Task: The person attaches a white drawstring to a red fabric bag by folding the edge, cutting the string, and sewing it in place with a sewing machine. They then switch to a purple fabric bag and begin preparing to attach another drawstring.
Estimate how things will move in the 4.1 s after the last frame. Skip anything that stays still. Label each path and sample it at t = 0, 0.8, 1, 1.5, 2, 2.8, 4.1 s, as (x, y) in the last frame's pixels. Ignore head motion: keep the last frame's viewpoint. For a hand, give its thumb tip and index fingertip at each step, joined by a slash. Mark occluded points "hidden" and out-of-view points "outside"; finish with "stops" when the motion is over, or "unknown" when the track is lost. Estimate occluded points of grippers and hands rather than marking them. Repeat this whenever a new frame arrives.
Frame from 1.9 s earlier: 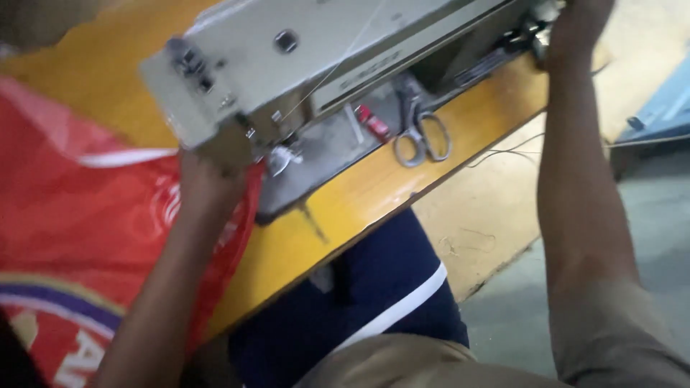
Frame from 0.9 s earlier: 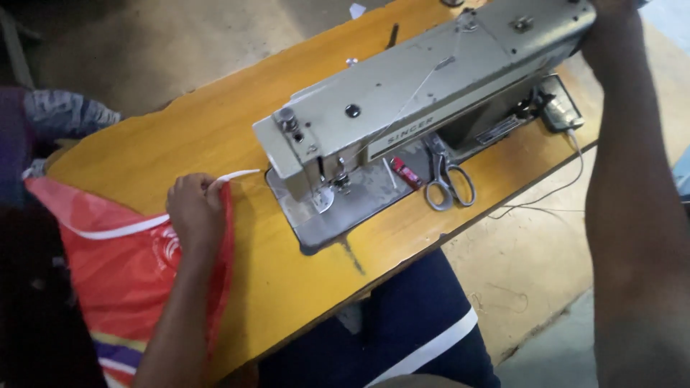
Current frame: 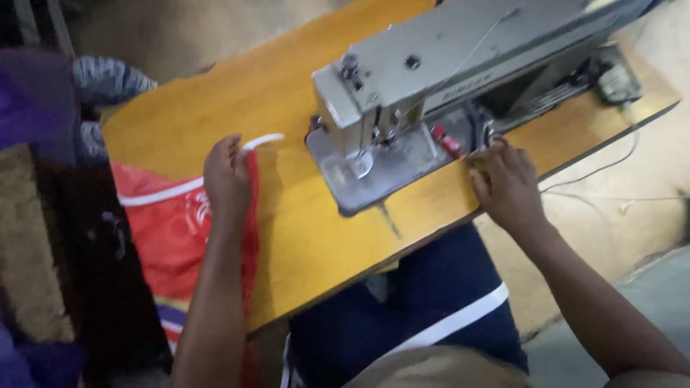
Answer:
red fabric bag with white drawstring: (172, 237) (180, 248) (176, 252) (178, 252) (175, 250) (153, 268) hidden
metal scissors: (485, 138) (516, 191) (449, 275) (318, 226) (309, 223) (322, 225) (320, 226)
left hand: (244, 152)/(240, 146) (238, 155)/(243, 151) (236, 157)/(241, 151) (237, 156)/(242, 149) (235, 156)/(240, 150) (79, 211)/(99, 226) unknown
right hand: (471, 172)/(479, 159) (525, 242)/(527, 252) (481, 316)/(489, 327) (338, 249)/(338, 265) (326, 254)/(342, 265) (338, 259)/(350, 268) (339, 262)/(353, 271)

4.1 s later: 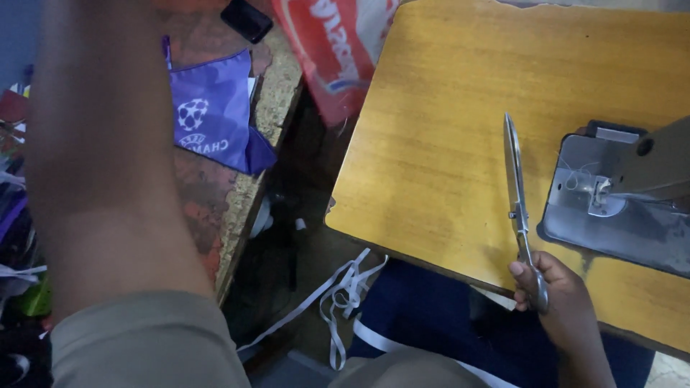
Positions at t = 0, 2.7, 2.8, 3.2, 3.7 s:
purple Champions League fabric bag: (207, 113) hidden hidden hidden outside

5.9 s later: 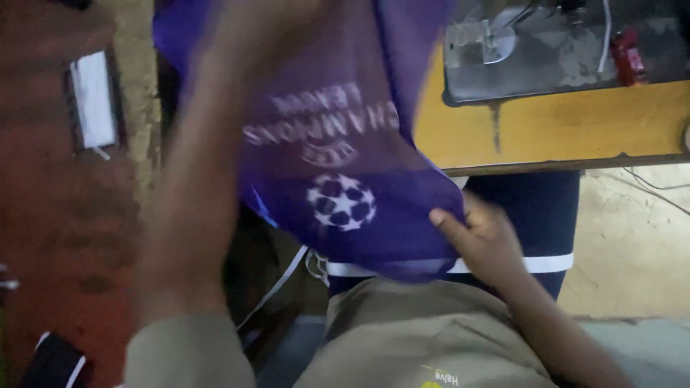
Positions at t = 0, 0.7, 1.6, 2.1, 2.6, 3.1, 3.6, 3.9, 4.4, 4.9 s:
purple Champions League fabric bag: (323, 129) (368, 159) (372, 156) (382, 147) (380, 134) (373, 129) (358, 127) stops
long white drawstring tape: (534, 264) (534, 264) (534, 264) (534, 264) (534, 264) (534, 264) (534, 264) (534, 264) (526, 263) (551, 235)
right hand: (434, 217)/(430, 206) (462, 134)/(482, 98) (463, 125)/(476, 100) (463, 104)/(473, 71) (481, 96)/(494, 63) (478, 96)/(492, 59) (624, 185)/(613, 184) (572, 264)/(556, 288) (592, 236)/(588, 239) (496, 273)/(499, 273)

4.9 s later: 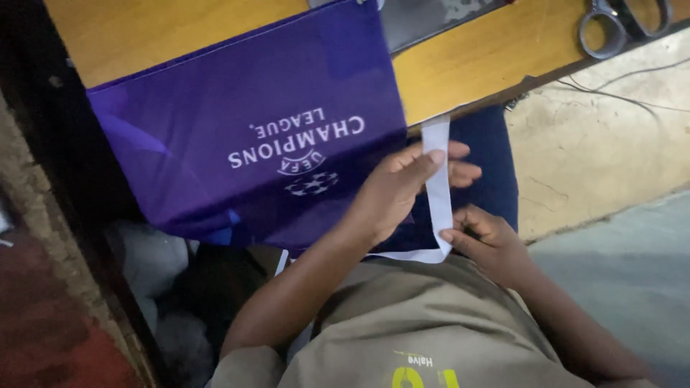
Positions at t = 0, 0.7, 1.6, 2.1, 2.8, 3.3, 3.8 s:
long white drawstring tape: (440, 205) (393, 172) (437, 182) (431, 180) (403, 186) (381, 188) (367, 190)
red lighter: hidden hidden outside outside (432, 50) (403, 72) (371, 99)
left hand: (440, 156)/(467, 147) (187, 38)/(196, 24) (324, 78)/(338, 87) (329, 104)/(330, 108) (327, 107)/(328, 121) (325, 110)/(328, 126) (329, 121)/(318, 139)
right hand: (445, 233)/(448, 231) (528, 263)/(517, 259) outside outside (426, 69)/(415, 57) (403, 51)/(373, 93) (348, 80)/(355, 109)

